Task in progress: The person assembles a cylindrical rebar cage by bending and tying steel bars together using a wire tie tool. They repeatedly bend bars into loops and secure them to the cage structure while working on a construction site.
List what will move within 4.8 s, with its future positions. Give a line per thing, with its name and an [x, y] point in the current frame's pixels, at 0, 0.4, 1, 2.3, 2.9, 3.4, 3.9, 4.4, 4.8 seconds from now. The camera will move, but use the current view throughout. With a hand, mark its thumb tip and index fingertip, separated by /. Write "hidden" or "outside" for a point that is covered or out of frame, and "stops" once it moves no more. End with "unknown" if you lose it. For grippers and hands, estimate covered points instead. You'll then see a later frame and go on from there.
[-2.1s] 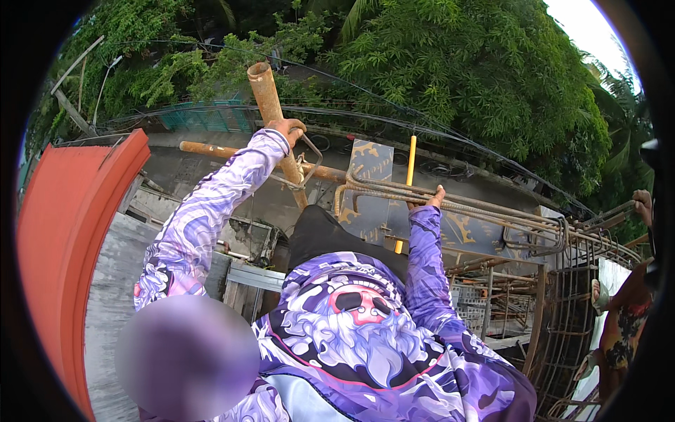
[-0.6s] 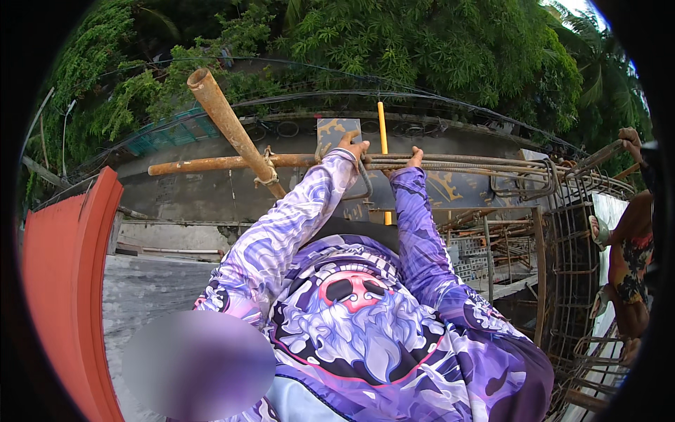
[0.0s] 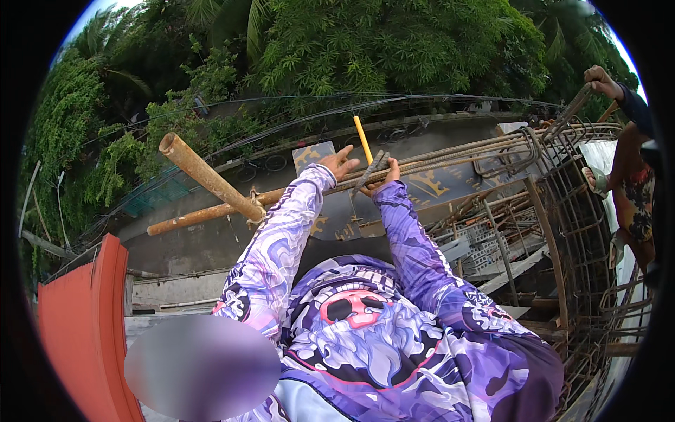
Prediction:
rectangular rebar stirrup: [368, 188] [377, 182] [422, 144] [503, 154] [503, 154] hidden hidden hidden hidden
rectangular rebar stirrup: [570, 112] [570, 112] [570, 112] [570, 112] [567, 139] [417, 154] [260, 222] [224, 271] [237, 256]
bundle of long hooked rebars: [432, 160] [435, 164] [433, 158] [433, 162] [429, 162] [418, 169] [411, 170] [411, 175] [415, 170]
left hand: [359, 163]/[348, 147] [329, 201]/[322, 186] [320, 197]/[312, 184] [314, 206]/[306, 193] [322, 205]/[310, 200] [337, 203]/[326, 181] [223, 210]/[246, 203] [194, 255]/[222, 268] [214, 231]/[240, 249]
right hand: [390, 157]/[374, 164] [398, 160]/[370, 168] [433, 132]/[437, 137] [541, 156]/[550, 156] [560, 146]/[547, 147] [444, 201]/[426, 205] [313, 250]/[312, 244] [372, 205]/[365, 184] [373, 200]/[369, 185]

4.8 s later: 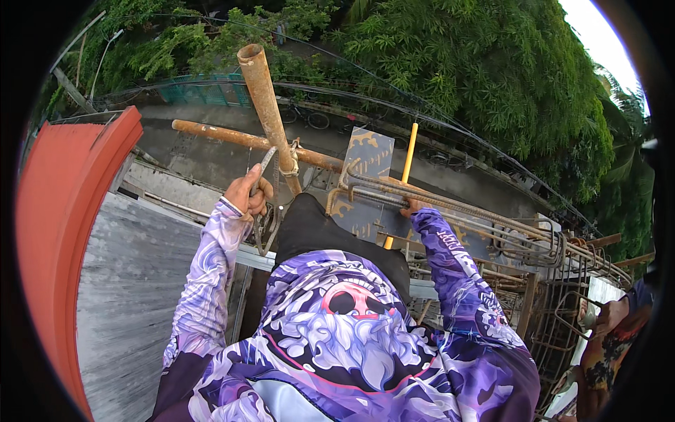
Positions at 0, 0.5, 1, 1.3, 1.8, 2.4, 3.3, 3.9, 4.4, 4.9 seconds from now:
rectangular rebar stirrup: [264, 200] [310, 154] [344, 158] [345, 167] [349, 180] [321, 197] [345, 185] [332, 189] [387, 175] [391, 184]
left hand: [252, 162]/[266, 193] [319, 117]/[312, 136] [349, 129]/[340, 142] [356, 157]/[359, 149] [372, 181]/[363, 197] [349, 210]/[347, 201] [339, 197]/[338, 180] [356, 189]/[348, 189] [417, 184]/[413, 189] [397, 184]/[398, 190]
right hand: [400, 213]/[404, 197] [408, 201]/[415, 189] [411, 200]/[418, 188] [412, 201]/[419, 190] [411, 200]/[419, 189] [412, 199]/[419, 187] [409, 195]/[418, 185] [409, 194]/[420, 185] [411, 199]/[420, 187] [415, 210]/[423, 203]

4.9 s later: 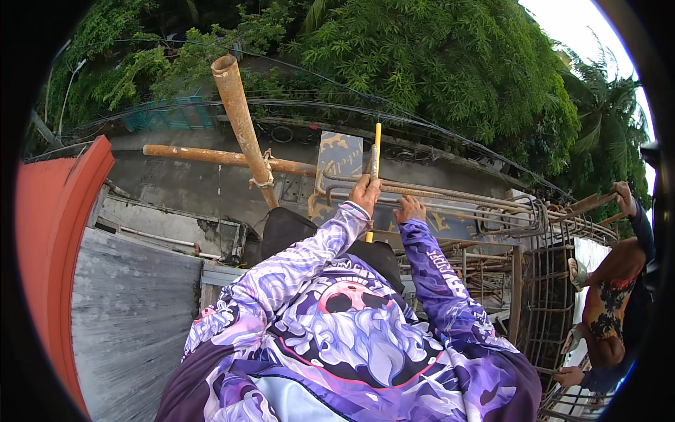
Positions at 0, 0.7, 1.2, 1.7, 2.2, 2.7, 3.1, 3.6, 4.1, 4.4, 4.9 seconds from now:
rectangular rebar stirrup: [373, 179] [346, 167] [365, 179] [448, 190] [531, 218] hidden hidden hidden hidden hidden hidden
rectangular rebar stirrup: [591, 205] [591, 205] [591, 205] [591, 205] [591, 205] [595, 223] [580, 219] [550, 249] [312, 204] [247, 202] [265, 195]
bundle of long hooked rebars: [438, 200] [442, 199] [433, 197] [433, 189] [448, 197] [437, 209] [435, 203] [436, 204] [445, 198] [423, 204] [427, 202]
left hand: [377, 181]/[377, 187] [353, 206]/[358, 201] [335, 186]/[344, 190] [326, 174]/[331, 184] [327, 183]/[334, 186] [328, 197]/[335, 196] [329, 194]/[335, 197] [330, 194]/[336, 207] [297, 170]/[332, 174] [259, 173]/[276, 168] [255, 165]/[262, 167]
right hand: [395, 206]/[402, 198] [356, 155]/[366, 153] [382, 167]/[383, 163] [466, 163]/[465, 162] [556, 225]/[555, 225] [607, 234]/[595, 230] [584, 249]/[566, 244] [552, 270]/[533, 271] [349, 239]/[349, 238] [363, 211]/[373, 197] [368, 205]/[372, 193]

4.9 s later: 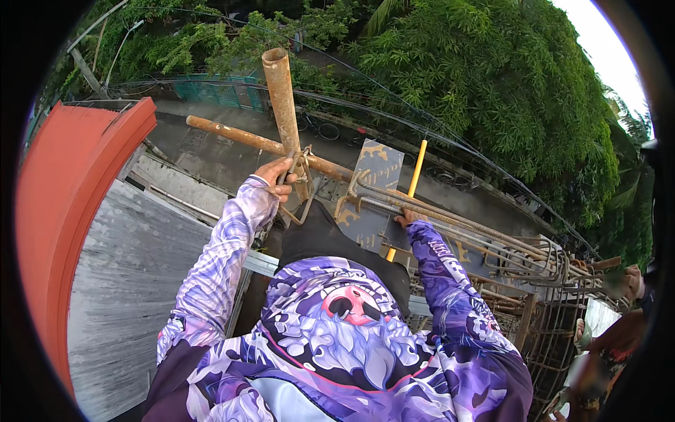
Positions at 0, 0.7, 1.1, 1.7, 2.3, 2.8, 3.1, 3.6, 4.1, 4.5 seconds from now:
rectangular rebar stirrup: [295, 190] [333, 161] [368, 168] [356, 192] [353, 211] [410, 208] [402, 193] [413, 210] [406, 208] [430, 213]
left hand: [288, 159]/[296, 162] [341, 133]/[341, 146] [385, 139]/[378, 145] [353, 199]/[355, 192] [347, 243]/[342, 235] [420, 205]/[416, 204] [417, 182]/[414, 182] [418, 220]/[419, 209] [362, 193]/[369, 204] [360, 188]/[359, 201]
right hand: [395, 219]/[401, 207] [404, 212]/[413, 205] [406, 213]/[415, 206] [401, 209]/[410, 201] [401, 210]/[409, 202] [400, 208]/[408, 199] [398, 216]/[403, 207] [443, 173]/[434, 176] [419, 183]/[424, 178] [458, 188]/[459, 188]

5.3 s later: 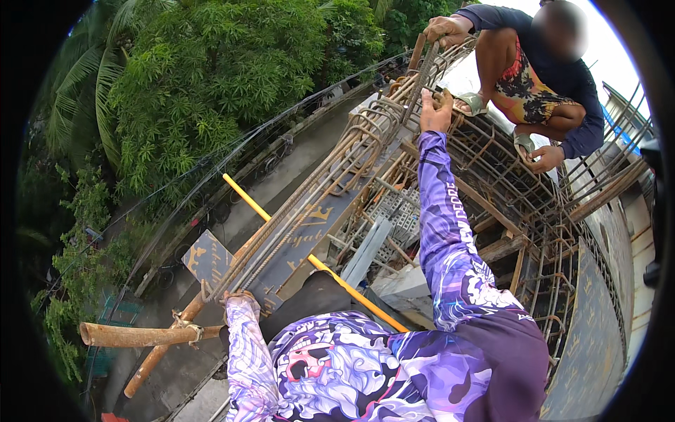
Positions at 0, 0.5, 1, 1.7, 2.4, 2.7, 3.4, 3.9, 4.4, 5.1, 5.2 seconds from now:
rectangular rebar stirrup: [421, 80] [409, 102] [202, 235] [159, 363] [186, 391] [189, 374] [181, 298] [215, 314] [233, 291] [232, 261] [238, 262]
bundle of long hooked rebars: [295, 216] [296, 220] [297, 208] [259, 250] [285, 226] [287, 218] [284, 216] [281, 222] [290, 211] stops
left hand: [222, 291]/[235, 290] [243, 287]/[244, 291] [229, 296]/[240, 302] [146, 402]/[150, 359] [159, 399]/[174, 391] [166, 369]/[185, 367] [157, 286]/[164, 280] [205, 306]/[210, 298] [248, 279]/[233, 266] [215, 257]/[212, 251] [225, 254]/[217, 249]
right hand: [426, 92]/[443, 90] [420, 81]/[414, 102] [225, 251]/[234, 262] [188, 384]/[193, 374] [266, 273]/[253, 257] [265, 271]/[255, 257] [257, 262]/[252, 246] [257, 261]/[249, 247] [259, 260]/[250, 244] [259, 267]/[253, 250] [258, 267]/[250, 249]

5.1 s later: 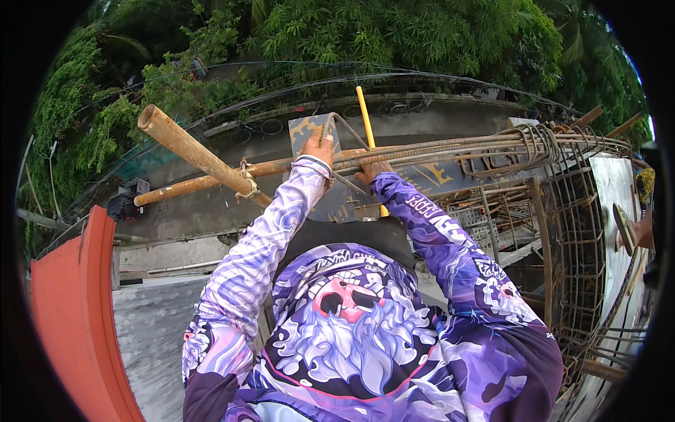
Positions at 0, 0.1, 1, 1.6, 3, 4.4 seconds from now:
rectangular rebar stirrup: [343, 153] [347, 157] [323, 172] [331, 168] [320, 179] [318, 166]
bundle of long hooked rebars: [422, 154] [425, 154] [410, 163] [415, 155] [401, 161] [416, 165]
left hand: [331, 138]/[330, 130] [342, 142]/[337, 133] [302, 141]/[305, 145] [289, 150]/[293, 154] [289, 156]/[291, 151] [299, 198]/[298, 198]
right hand: [354, 177]/[360, 160] [355, 176]/[359, 157] [328, 145]/[331, 146] [331, 146]/[331, 143] [314, 153]/[323, 143] [307, 154]/[314, 142]

